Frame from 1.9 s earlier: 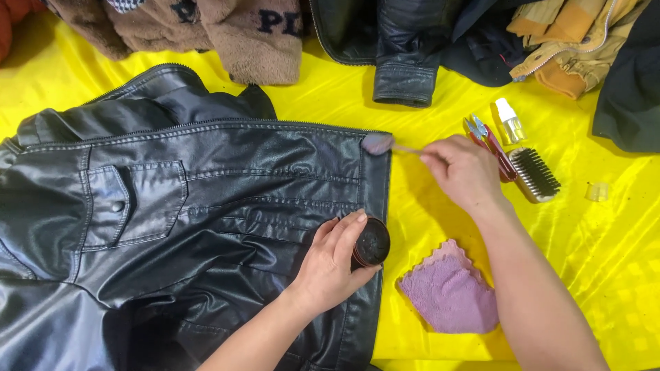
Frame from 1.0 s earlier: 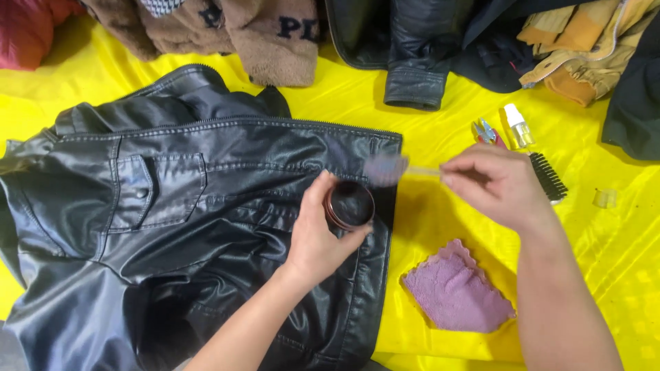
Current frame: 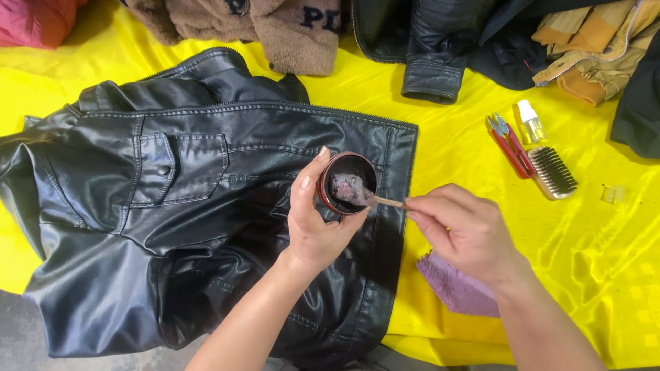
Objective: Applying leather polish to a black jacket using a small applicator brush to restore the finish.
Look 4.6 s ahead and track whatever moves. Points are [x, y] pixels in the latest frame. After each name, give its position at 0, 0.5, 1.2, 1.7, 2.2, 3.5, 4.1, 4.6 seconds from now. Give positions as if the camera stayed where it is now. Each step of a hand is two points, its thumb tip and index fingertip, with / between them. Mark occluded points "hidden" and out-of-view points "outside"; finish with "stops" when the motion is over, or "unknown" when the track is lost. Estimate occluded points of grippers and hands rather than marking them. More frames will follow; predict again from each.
cloth-tipped applicator stick: [370, 197] [375, 191] [425, 189] [420, 158] [423, 166] [437, 139] [422, 161] [424, 136]
round jar of black polish: [348, 183] [352, 183] [396, 256] [404, 278] stops
left hand: [369, 196]/[308, 172] [374, 195]/[313, 176] [405, 283]/[391, 234] [407, 305]/[401, 258] [410, 306]/[402, 261] stops
right hand: [414, 209]/[404, 205] [416, 203]/[405, 198] [462, 198]/[452, 192] [456, 163]/[448, 156] [459, 174]/[452, 168] [465, 151]/[468, 148] [453, 169]/[455, 164] [454, 146]/[456, 141]

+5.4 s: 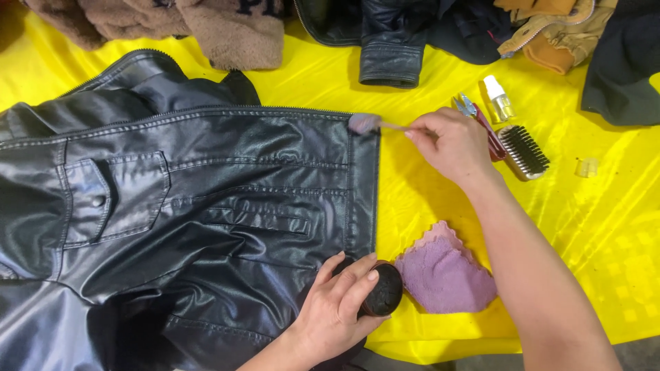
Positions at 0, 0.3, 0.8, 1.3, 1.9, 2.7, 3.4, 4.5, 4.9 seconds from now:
cloth-tipped applicator stick: [382, 125] [385, 117] [377, 138] [385, 126] [344, 236] [326, 253] [348, 202] [482, 140] [428, 188]
round jar of black polish: [379, 289] [380, 289] [380, 288] [378, 287] [289, 244] [278, 245] [373, 211] [459, 133] [459, 133]
left hand: [385, 305]/[375, 274] [386, 306]/[376, 273] [385, 304]/[376, 274] [385, 306]/[369, 271] [324, 249]/[216, 269] [317, 248]/[196, 285] [381, 261]/[349, 202] [375, 279]/[363, 236] [375, 279]/[364, 235]
right hand: [410, 131]/[412, 129] [414, 127]/[417, 125] [405, 143]/[408, 140] [415, 134]/[418, 132] [400, 239]/[397, 231] [381, 255]/[374, 252] [363, 237]/[375, 172] [516, 163]/[514, 152] [471, 201]/[461, 188]

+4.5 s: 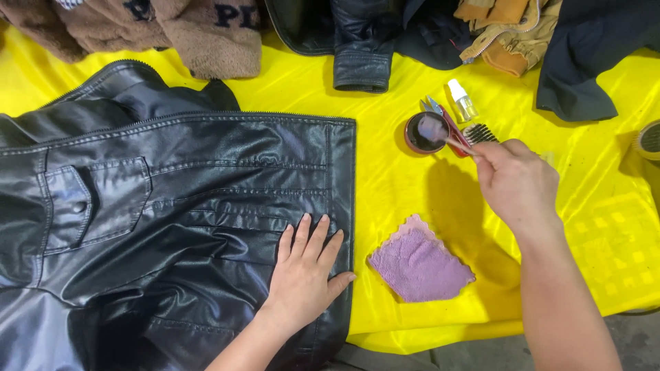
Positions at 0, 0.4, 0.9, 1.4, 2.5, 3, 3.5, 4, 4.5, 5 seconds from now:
cloth-tipped applicator stick: [448, 138] [400, 185] [371, 196] [376, 183] [332, 172] [328, 140] [315, 166] [316, 133] [311, 137] [311, 160]
black leather jacket with flap pocket: [152, 229] [152, 229] [152, 229] [113, 236] stops
left hand: [355, 274]/[342, 233] [355, 274]/[342, 232] [323, 253]/[307, 207] [217, 230]/[179, 191] [319, 249]/[319, 224] stops
right hand: [478, 158]/[477, 148] [439, 195]/[430, 183] [409, 202]/[399, 196] [411, 195]/[401, 184] [367, 165]/[360, 163] [363, 144]/[361, 139] [350, 156]/[349, 158] [352, 136]/[349, 135] [347, 140]/[342, 139] [347, 153]/[344, 153]

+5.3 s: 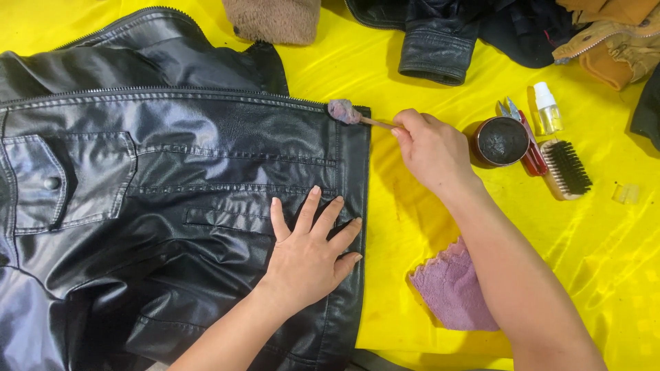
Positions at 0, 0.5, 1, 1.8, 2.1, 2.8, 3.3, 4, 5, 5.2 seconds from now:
cloth-tipped applicator stick: [362, 118] [361, 141] [358, 154] [519, 151] [530, 150] [361, 160] [364, 144] [361, 142] [358, 148] [366, 123]
right hand: [396, 133]/[400, 125] [397, 148]/[397, 145] [396, 156]/[391, 152] [567, 177]/[564, 165] [581, 178]/[578, 166] [397, 165]/[388, 159] [397, 149]/[400, 140] [398, 151]/[391, 143] [392, 152]/[396, 150] [394, 135]/[402, 133]

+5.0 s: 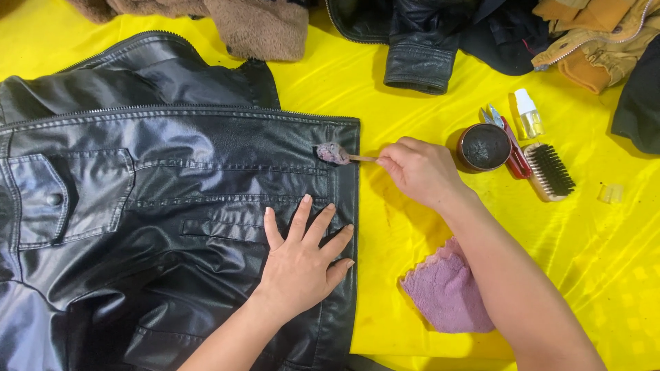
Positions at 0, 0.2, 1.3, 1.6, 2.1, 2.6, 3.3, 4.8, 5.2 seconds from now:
cloth-tipped applicator stick: [349, 157] [355, 133] [355, 155] [474, 129] [502, 157] [361, 158] [367, 149] [367, 123] [376, 143]
left hand: [348, 262]/[349, 232] [348, 261]/[349, 232] [348, 261]/[349, 232] [347, 262]/[348, 232] [348, 261]/[349, 232] [361, 243]/[354, 210] stops
right hand: [381, 159]/[386, 157] [383, 143]/[390, 141] [390, 159]/[390, 154] [527, 148]/[524, 139] [542, 180]/[543, 174] [404, 162]/[393, 155] [395, 152]/[394, 146] [397, 124]/[398, 131] [402, 148]/[399, 143]

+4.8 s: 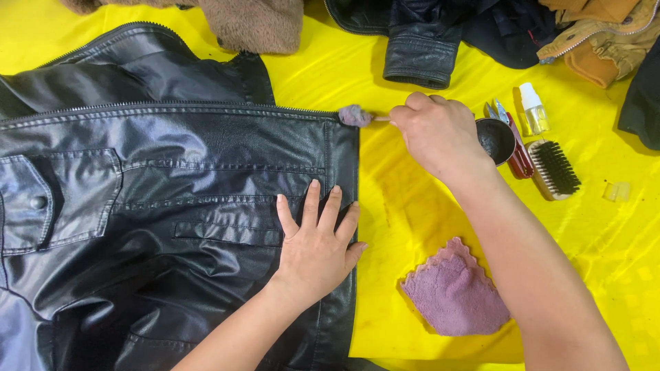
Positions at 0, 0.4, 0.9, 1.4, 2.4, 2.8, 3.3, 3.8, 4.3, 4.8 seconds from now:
cloth-tipped applicator stick: [367, 117] [377, 140] [489, 133] [469, 141] [511, 135] [425, 164] [359, 146] [364, 115] [349, 147] [349, 127]
round jar of black polish: [494, 141] [494, 141] [489, 144] [476, 159] [490, 127] stops
right hand: [398, 119]/[400, 126] [405, 145]/[401, 139] [475, 175]/[512, 118] [459, 180]/[493, 125] [545, 155]/[540, 146] [461, 175]/[452, 166] [392, 147]/[390, 149] [398, 128]/[386, 117] [378, 146]/[376, 145] [386, 133]/[376, 128]

